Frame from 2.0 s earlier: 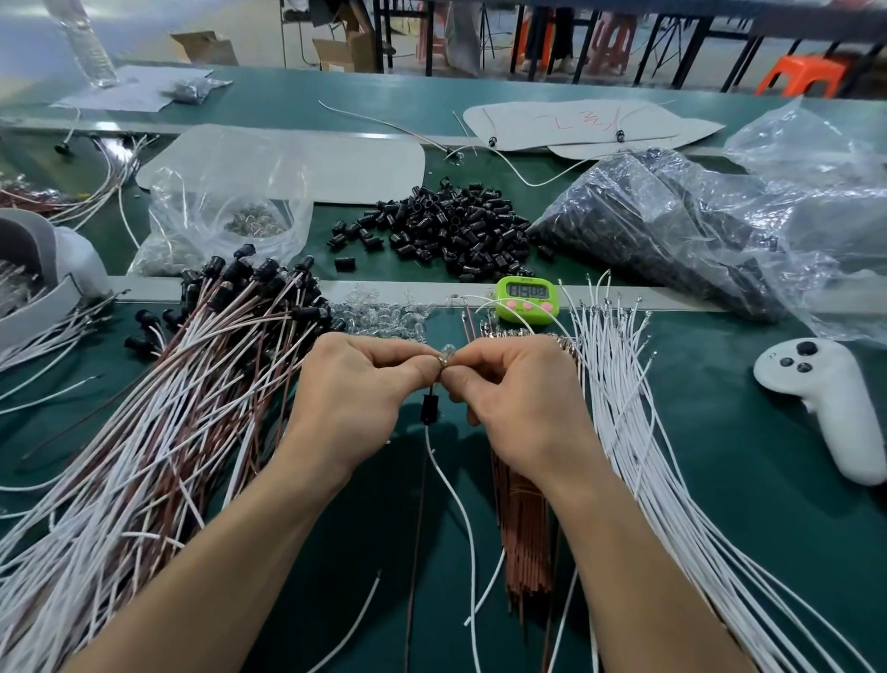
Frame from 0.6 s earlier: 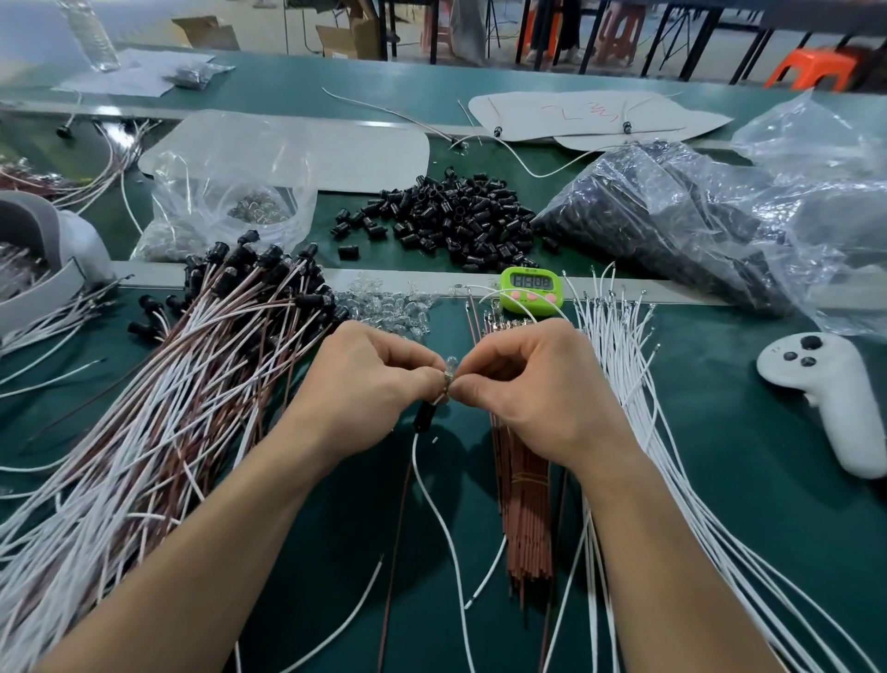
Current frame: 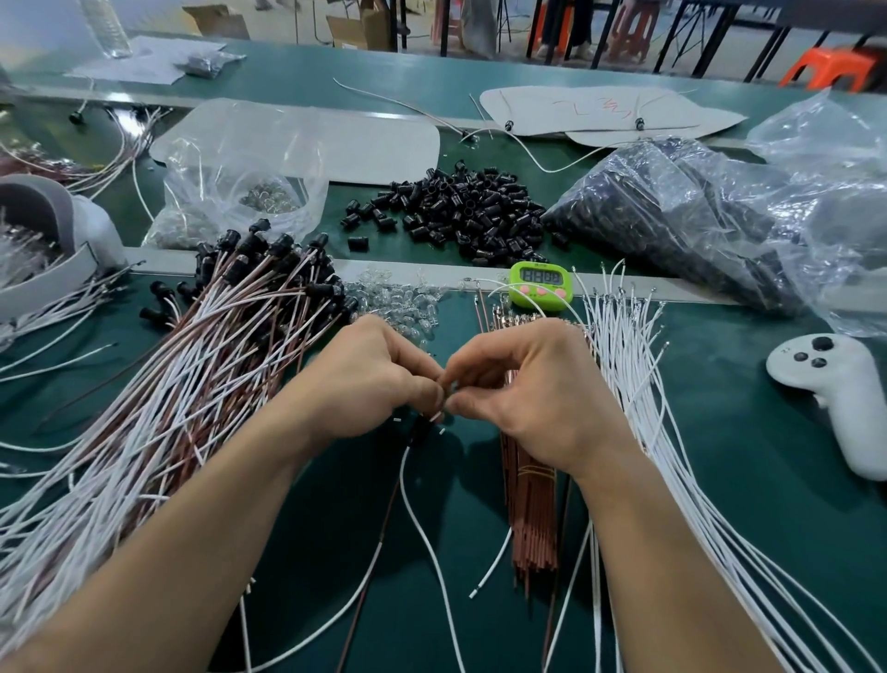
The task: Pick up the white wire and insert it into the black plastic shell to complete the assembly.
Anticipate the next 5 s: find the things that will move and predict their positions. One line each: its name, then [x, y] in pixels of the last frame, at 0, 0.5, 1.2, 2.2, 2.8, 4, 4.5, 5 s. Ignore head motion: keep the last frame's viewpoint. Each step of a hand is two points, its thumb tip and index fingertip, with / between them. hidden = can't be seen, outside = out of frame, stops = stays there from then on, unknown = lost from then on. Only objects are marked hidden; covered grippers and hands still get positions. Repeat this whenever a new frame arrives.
black socket with red and white wires attached: [420, 429] [422, 391] [418, 382] [428, 391] [416, 395] [409, 411] [443, 366] [447, 327]
left hand: [439, 407]/[460, 401] [432, 363]/[444, 360] [435, 347]/[444, 334] [446, 347]/[461, 347] [437, 359]/[449, 356] [444, 377]/[454, 368] [443, 401]/[444, 392] [433, 338]/[447, 333]
right hand: [446, 411]/[440, 388] [451, 355]/[457, 368] [438, 349]/[441, 356] [447, 367]/[454, 370] [443, 377]/[450, 378] [450, 388]/[445, 374] [484, 354]/[489, 337] [491, 341]/[496, 320]

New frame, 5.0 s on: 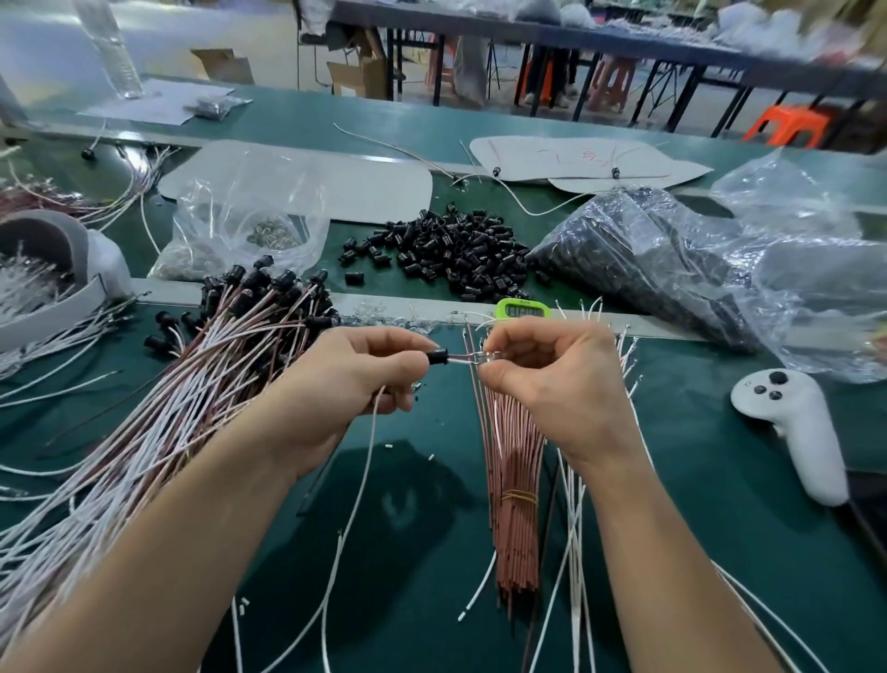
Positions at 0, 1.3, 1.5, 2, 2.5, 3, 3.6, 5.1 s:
black socket with red and white wires attached: [437, 358] [461, 379] [459, 384] [465, 384] [470, 395] [470, 396] [461, 397] [470, 275]
left hand: [423, 368]/[436, 364] [446, 376]/[454, 379] [445, 379]/[447, 401] [457, 376]/[456, 399] [463, 383]/[453, 402] [475, 394]/[457, 407] [459, 375]/[441, 438] [324, 299]/[331, 339]
right hand: [477, 371]/[481, 352] [479, 382]/[473, 368] [475, 386]/[471, 372] [491, 374]/[475, 371] [487, 388]/[475, 380] [480, 389]/[469, 382] [470, 390]/[455, 385] [480, 270]/[464, 279]

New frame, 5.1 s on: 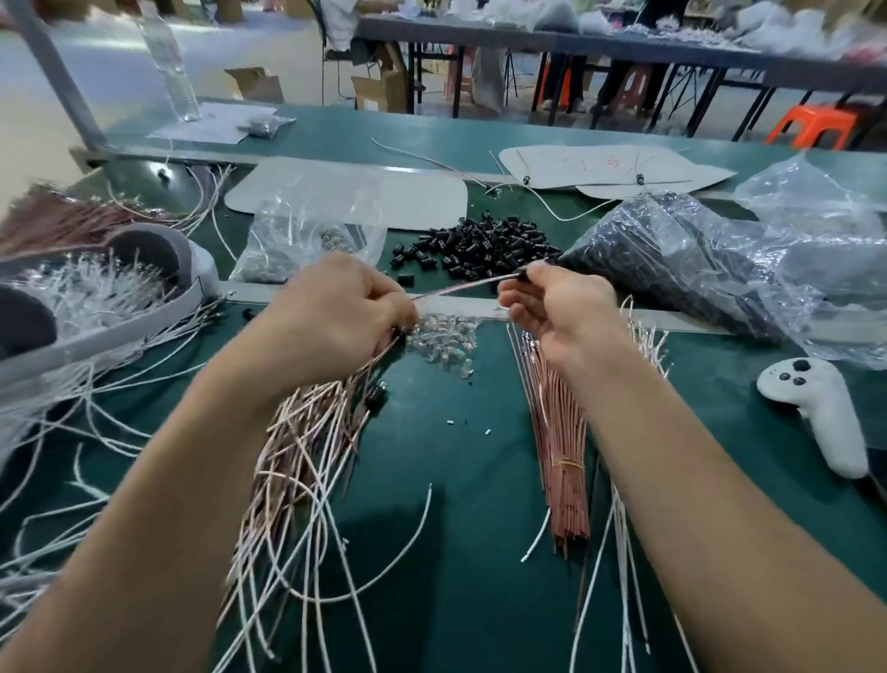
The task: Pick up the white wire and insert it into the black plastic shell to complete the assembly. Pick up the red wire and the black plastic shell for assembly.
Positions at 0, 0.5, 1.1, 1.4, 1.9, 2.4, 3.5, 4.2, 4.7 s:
black socket with red and white wires attached: [524, 275] [364, 289] hidden hidden hidden hidden hidden hidden hidden
black plastic shell: hidden hidden hidden hidden hidden hidden [450, 320] [465, 330] [471, 343]
left hand: [406, 295]/[413, 328] [265, 359]/[264, 364] [420, 346]/[427, 327] [451, 358]/[473, 333] [464, 342]/[473, 322] [466, 339]/[474, 326] [467, 329]/[458, 321] [483, 335]/[482, 325] [489, 348]/[494, 343]
right hand: [527, 271]/[514, 279] [376, 304]/[375, 287] [455, 361]/[443, 352] [522, 348]/[511, 335] [520, 298]/[500, 295] [506, 288]/[488, 284] [532, 396]/[547, 384] [533, 354]/[541, 372] [578, 367]/[586, 365]

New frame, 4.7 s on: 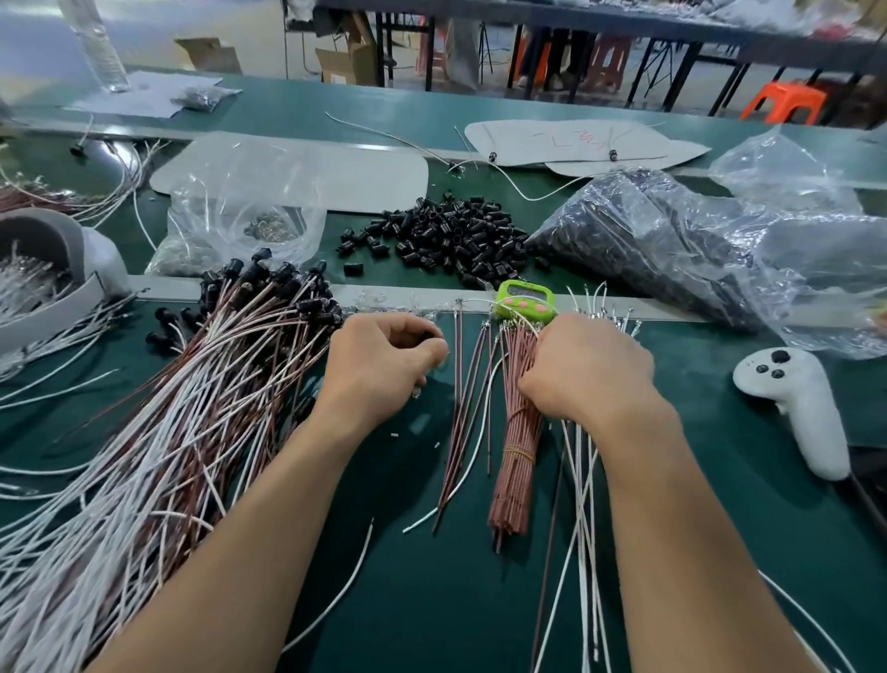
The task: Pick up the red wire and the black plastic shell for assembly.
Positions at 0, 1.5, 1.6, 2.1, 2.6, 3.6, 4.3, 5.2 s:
black plastic shell: [420, 341] [429, 337] [428, 339] [435, 342] [437, 344] [446, 337] stops
single red wire: hidden [535, 277] [541, 287] [552, 283] [550, 288] [569, 308] [551, 319] [532, 306]
banded bundle of red wires: [520, 438] [537, 468] stops
left hand: [442, 346]/[445, 341] [451, 349]/[458, 333] [448, 354]/[450, 332] [446, 357]/[454, 332] [448, 355]/[457, 331] [451, 341]/[468, 327] [453, 346]/[457, 324] [461, 351]/[448, 330]
right hand: [541, 365]/[549, 362] [466, 332]/[464, 325] [488, 321]/[486, 315] [495, 306]/[496, 307] [491, 312]/[490, 312] [481, 327]/[481, 323] [453, 332]/[448, 337] [449, 335]/[452, 340]

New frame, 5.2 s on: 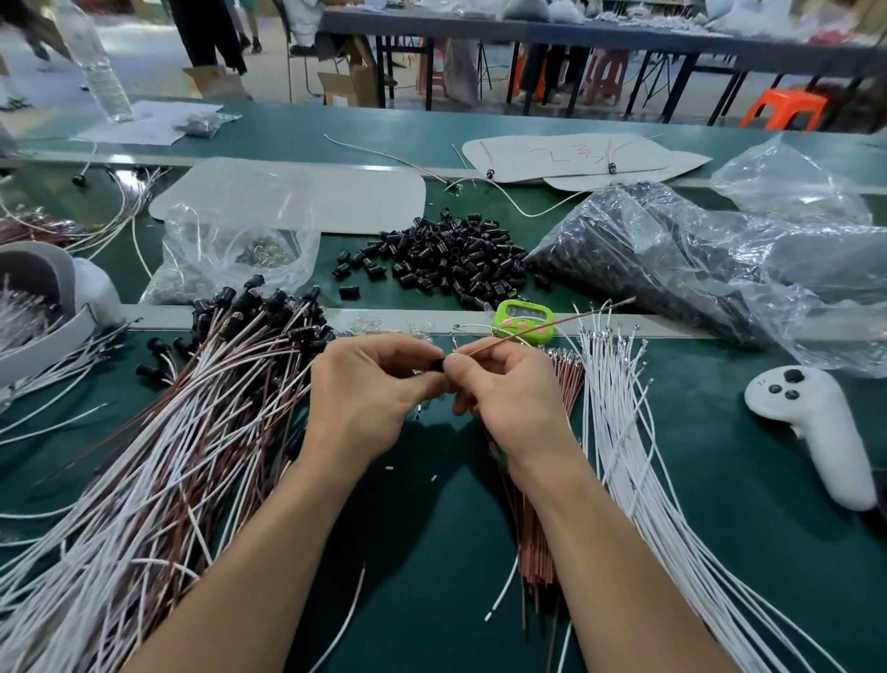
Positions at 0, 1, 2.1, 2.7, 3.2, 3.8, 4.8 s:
black plastic shell: [438, 365] [456, 351] [442, 367] [440, 364] [441, 364] [457, 350] [445, 358]
single red wire: [529, 330] [478, 334] hidden hidden hidden hidden hidden
left hand: [457, 379]/[443, 356] [446, 368]/[453, 334] [437, 378]/[450, 355] [434, 378]/[442, 360] [436, 374]/[441, 355] [447, 367]/[457, 332] [449, 367]/[452, 332]
right hand: [445, 361]/[448, 366] [468, 346]/[464, 347] [434, 376]/[435, 355] [433, 375]/[434, 350] [433, 373]/[437, 351] [451, 358]/[457, 342] [564, 381]/[580, 405]

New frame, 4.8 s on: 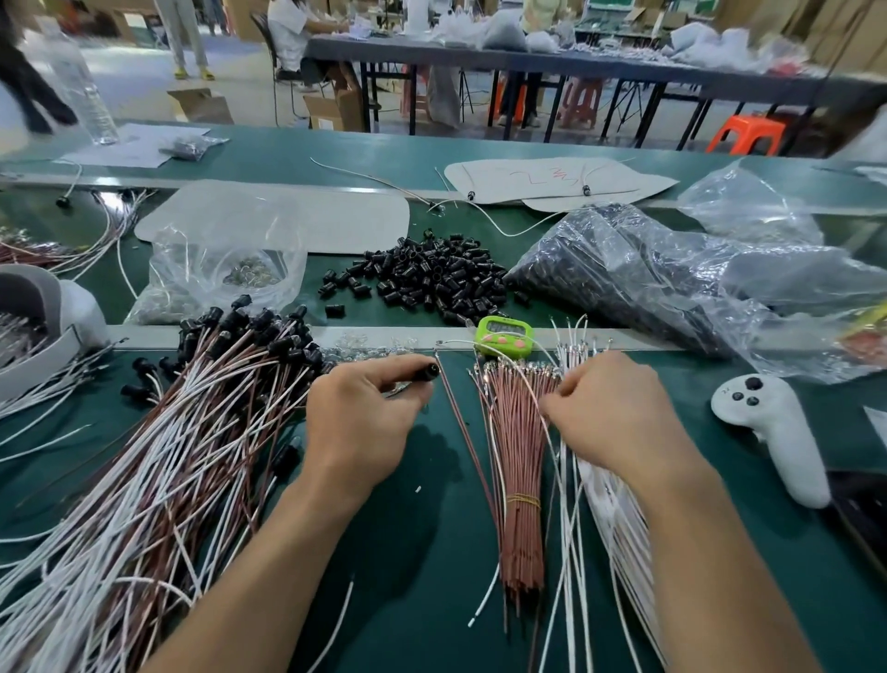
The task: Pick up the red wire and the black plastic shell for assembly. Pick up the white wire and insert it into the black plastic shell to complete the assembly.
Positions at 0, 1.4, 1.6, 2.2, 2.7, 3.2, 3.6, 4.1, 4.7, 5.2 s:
black plastic shell: [428, 372] [441, 378] [447, 386] [422, 376] [423, 381] [426, 381] [424, 382] [422, 384] [426, 388] [436, 388]
single white wire: [554, 444] [545, 270] [579, 271] [640, 281] [659, 286] [654, 308] [654, 309] [660, 331] [658, 420] [653, 433]
left hand: [433, 381]/[435, 347] [445, 394]/[453, 374] [454, 402]/[461, 384] [425, 382]/[441, 363] [423, 387]/[442, 365] [426, 388]/[437, 358] [423, 390]/[431, 368] [423, 390]/[427, 368] [429, 396]/[437, 375] [436, 399]/[445, 376]
right hand: [543, 392]/[558, 415] [503, 341]/[505, 326] [510, 331]/[508, 321] [534, 320]/[531, 324] [538, 315]/[537, 322] [539, 318]/[537, 324] [531, 320]/[530, 326] [521, 326]/[519, 335] [504, 349]/[516, 367] [494, 353]/[507, 372]

